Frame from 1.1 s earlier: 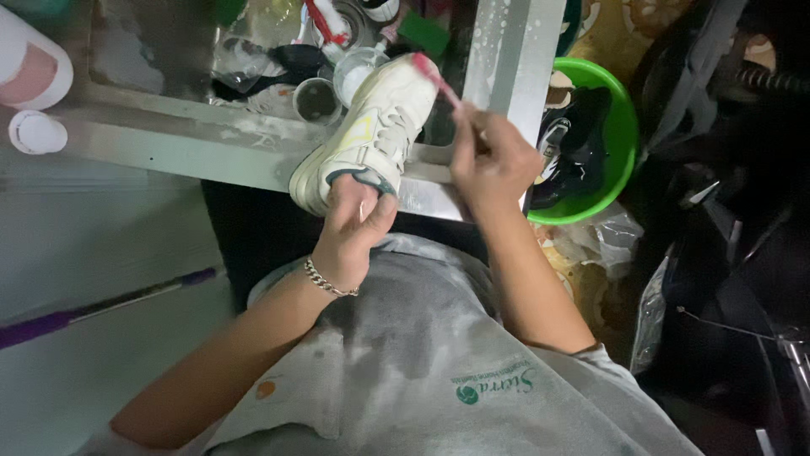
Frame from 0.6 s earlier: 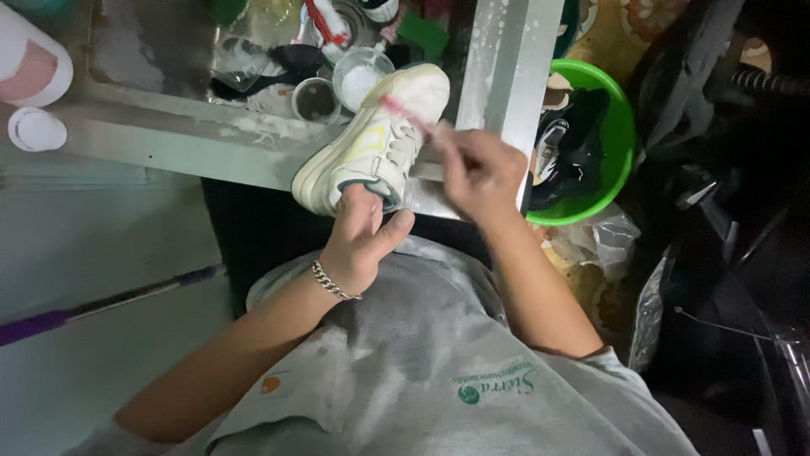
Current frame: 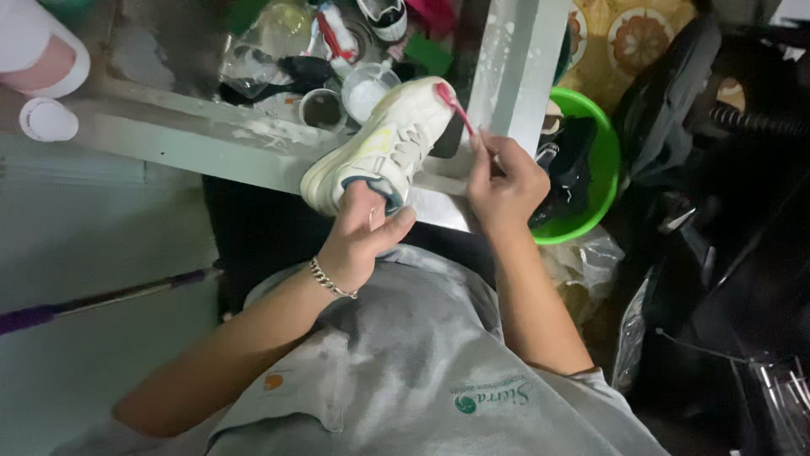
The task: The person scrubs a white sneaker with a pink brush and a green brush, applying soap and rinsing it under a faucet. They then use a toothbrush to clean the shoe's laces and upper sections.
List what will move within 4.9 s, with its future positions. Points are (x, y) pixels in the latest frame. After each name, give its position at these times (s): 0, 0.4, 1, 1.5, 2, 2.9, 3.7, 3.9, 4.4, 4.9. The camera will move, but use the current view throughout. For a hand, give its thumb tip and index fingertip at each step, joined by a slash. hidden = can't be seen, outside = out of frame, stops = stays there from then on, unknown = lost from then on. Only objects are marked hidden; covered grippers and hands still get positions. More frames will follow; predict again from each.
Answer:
white sneaker: (387, 143) (357, 127) (242, 94) (256, 96) (250, 81) (262, 82) stops
pink toothbrush: (466, 122) (414, 117) outside outside (351, 50) (326, 68) (326, 80) (317, 47) (327, 77) (355, 70)
left hand: (419, 206)/(366, 219) (368, 148)/(366, 156) (249, 116)/(251, 163) (259, 123)/(272, 119) (230, 104)/(223, 147) (206, 85)/(249, 67) (200, 66)/(244, 72) (193, 58)/(240, 85) (201, 62)/(247, 69) (198, 65)/(247, 67)
right hand: (472, 142)/(470, 151) (429, 121)/(431, 128) outside outside (367, 74)/(363, 60) (347, 77)/(356, 86) (341, 86)/(345, 93) (331, 70)/(338, 76) (343, 87)/(353, 93) (360, 85)/(369, 90)

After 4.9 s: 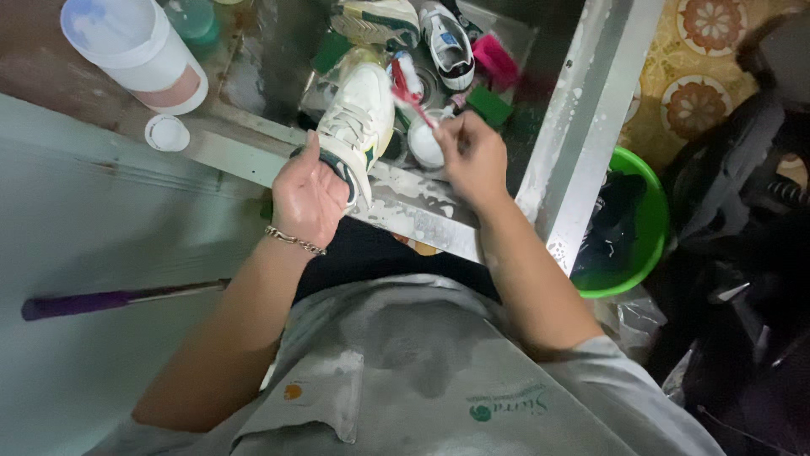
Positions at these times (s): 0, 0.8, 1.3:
white sneaker: (354, 127) (372, 132) (371, 130)
pink toothbrush: (428, 119) (410, 143) (428, 122)
left hand: (311, 112)/(346, 114) (290, 121)/(353, 117) (293, 123)/(357, 127)
right hand: (431, 132)/(438, 137) (422, 147)/(430, 150) (436, 143)/(442, 148)

